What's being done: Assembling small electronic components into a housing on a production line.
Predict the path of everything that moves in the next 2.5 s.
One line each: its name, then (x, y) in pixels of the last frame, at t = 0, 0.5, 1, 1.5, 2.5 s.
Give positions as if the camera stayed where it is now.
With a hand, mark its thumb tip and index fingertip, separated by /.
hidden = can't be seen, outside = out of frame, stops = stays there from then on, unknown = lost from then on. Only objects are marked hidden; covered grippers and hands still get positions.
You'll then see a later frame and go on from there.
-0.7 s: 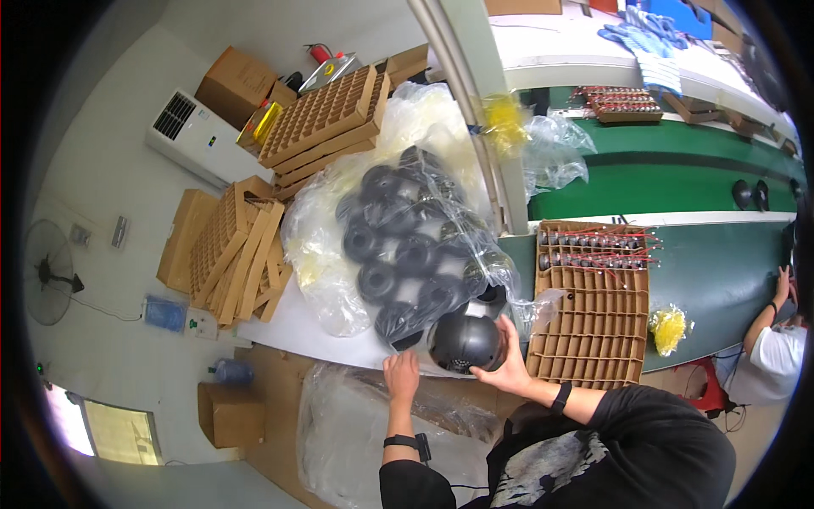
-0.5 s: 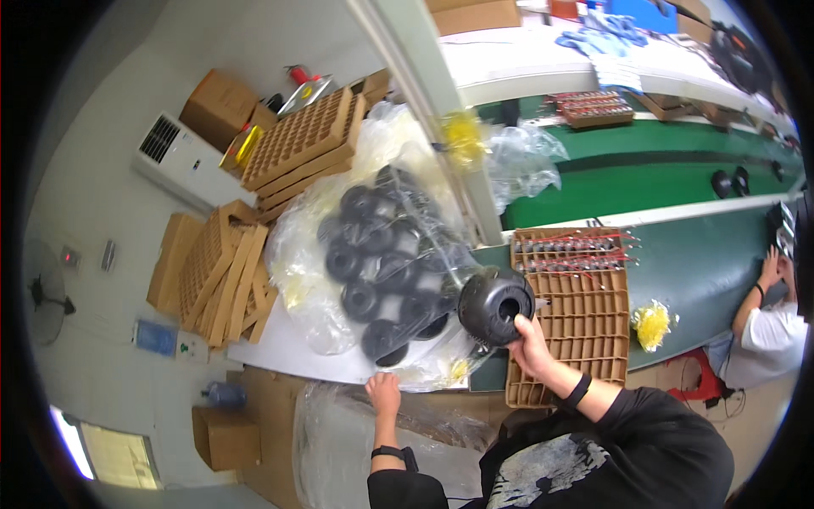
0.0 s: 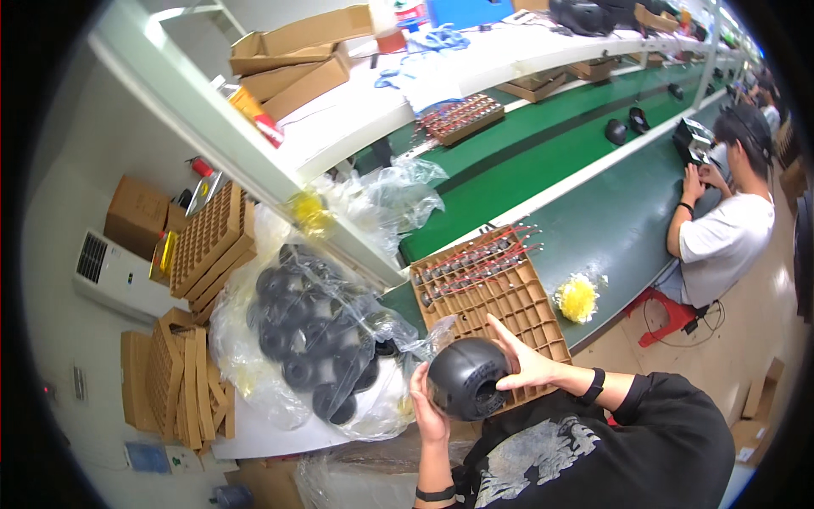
black round plastic housing: (468, 379) (502, 367) (496, 359) (520, 360) (487, 336)
small clear protective film: hidden hidden (494, 356) (520, 354) (619, 251)
left hand: (417, 390)/(424, 368) (454, 363)/(483, 348) (461, 362)/(464, 344) (490, 340)/(494, 334) (474, 337)/(458, 319)
right hand: (497, 387)/(490, 317) (528, 387)/(533, 376) (513, 384)/(511, 368) (520, 387)/(519, 377) (622, 259)/(627, 259)

